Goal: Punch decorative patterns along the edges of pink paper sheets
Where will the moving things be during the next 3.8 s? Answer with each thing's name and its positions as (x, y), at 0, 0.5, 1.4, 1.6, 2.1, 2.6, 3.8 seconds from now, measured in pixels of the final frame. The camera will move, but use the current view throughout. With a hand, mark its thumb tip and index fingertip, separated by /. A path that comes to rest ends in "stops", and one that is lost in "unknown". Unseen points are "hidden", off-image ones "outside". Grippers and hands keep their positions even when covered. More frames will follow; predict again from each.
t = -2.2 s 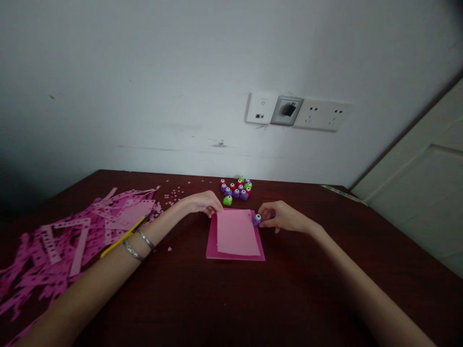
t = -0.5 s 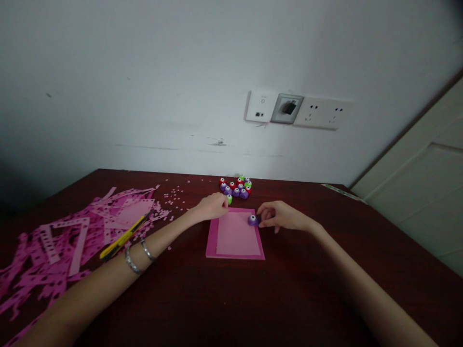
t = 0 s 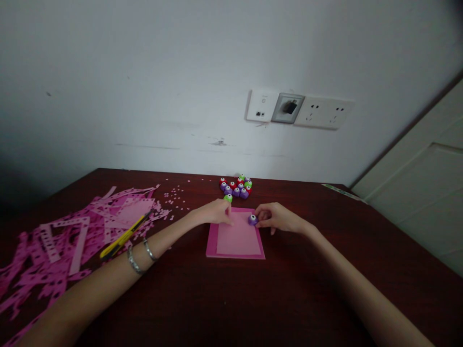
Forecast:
purple craft punch: (252, 220) (252, 219) (252, 222) (253, 222) (253, 223) (253, 221) (275, 221)
left hand: (234, 226)/(229, 218) (235, 209)/(228, 214) (259, 222)/(245, 225) (259, 223)/(246, 224) (252, 221)/(242, 216) (245, 239)/(239, 222) (245, 237)/(238, 223)
right hand: (256, 225)/(254, 219) (257, 218)/(262, 223) (249, 218)/(262, 233) (247, 218)/(262, 233) (246, 217)/(262, 227) (255, 228)/(254, 219) (277, 221)/(276, 218)

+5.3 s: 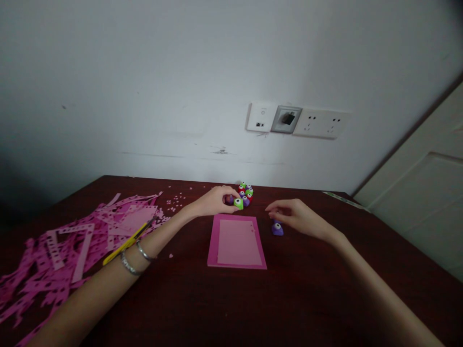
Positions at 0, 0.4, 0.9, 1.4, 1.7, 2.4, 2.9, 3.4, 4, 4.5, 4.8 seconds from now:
light pink paper sheet: (239, 242) (239, 242) (239, 242) (239, 242) (239, 242) (239, 242) (239, 241) (240, 233) stops
green craft punch: (238, 203) (244, 218) (247, 232) (248, 233) (256, 225) (267, 232) (266, 231) (264, 228) stops
left hand: (239, 209)/(243, 202) (242, 224)/(252, 204) (243, 239)/(258, 209) (245, 241)/(259, 210) (227, 216)/(239, 208) (224, 229)/(223, 221) (222, 226)/(222, 222) (222, 215)/(223, 216) (223, 213)/(224, 212) stops
right hand: (271, 215)/(265, 214) (263, 224)/(251, 215) (259, 238)/(248, 231) (257, 237)/(250, 236) (261, 230)/(257, 224) (272, 239)/(269, 231) (271, 237)/(269, 231) (268, 234)/(266, 228) stops

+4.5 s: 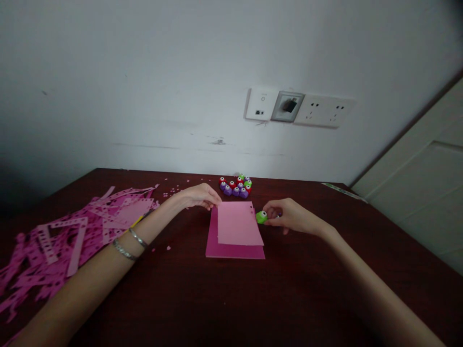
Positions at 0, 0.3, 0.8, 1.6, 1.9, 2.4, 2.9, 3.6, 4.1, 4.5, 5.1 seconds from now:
light pink paper sheet: (239, 223) (239, 223) (239, 223) (238, 223) (238, 223) (239, 225) (238, 230) stops
green craft punch: (261, 217) (261, 218) (260, 218) (261, 218) (260, 219) (258, 219) (254, 224) stops
left hand: (221, 206)/(222, 205) (221, 205)/(222, 204) (221, 206)/(222, 205) (221, 206)/(222, 205) (221, 206)/(222, 206) (223, 206)/(223, 206) (223, 210)/(223, 210) (226, 217)/(224, 209) (244, 212)/(237, 222) (252, 219)/(241, 231) (259, 224)/(247, 227)
right hand: (266, 222)/(263, 218) (266, 223)/(263, 218) (265, 223)/(262, 219) (265, 223)/(262, 219) (264, 223)/(261, 218) (261, 225)/(259, 220) (255, 229)/(256, 226) (256, 228)/(257, 224) (252, 216)/(266, 233) (251, 218)/(265, 235) (250, 218)/(264, 238)

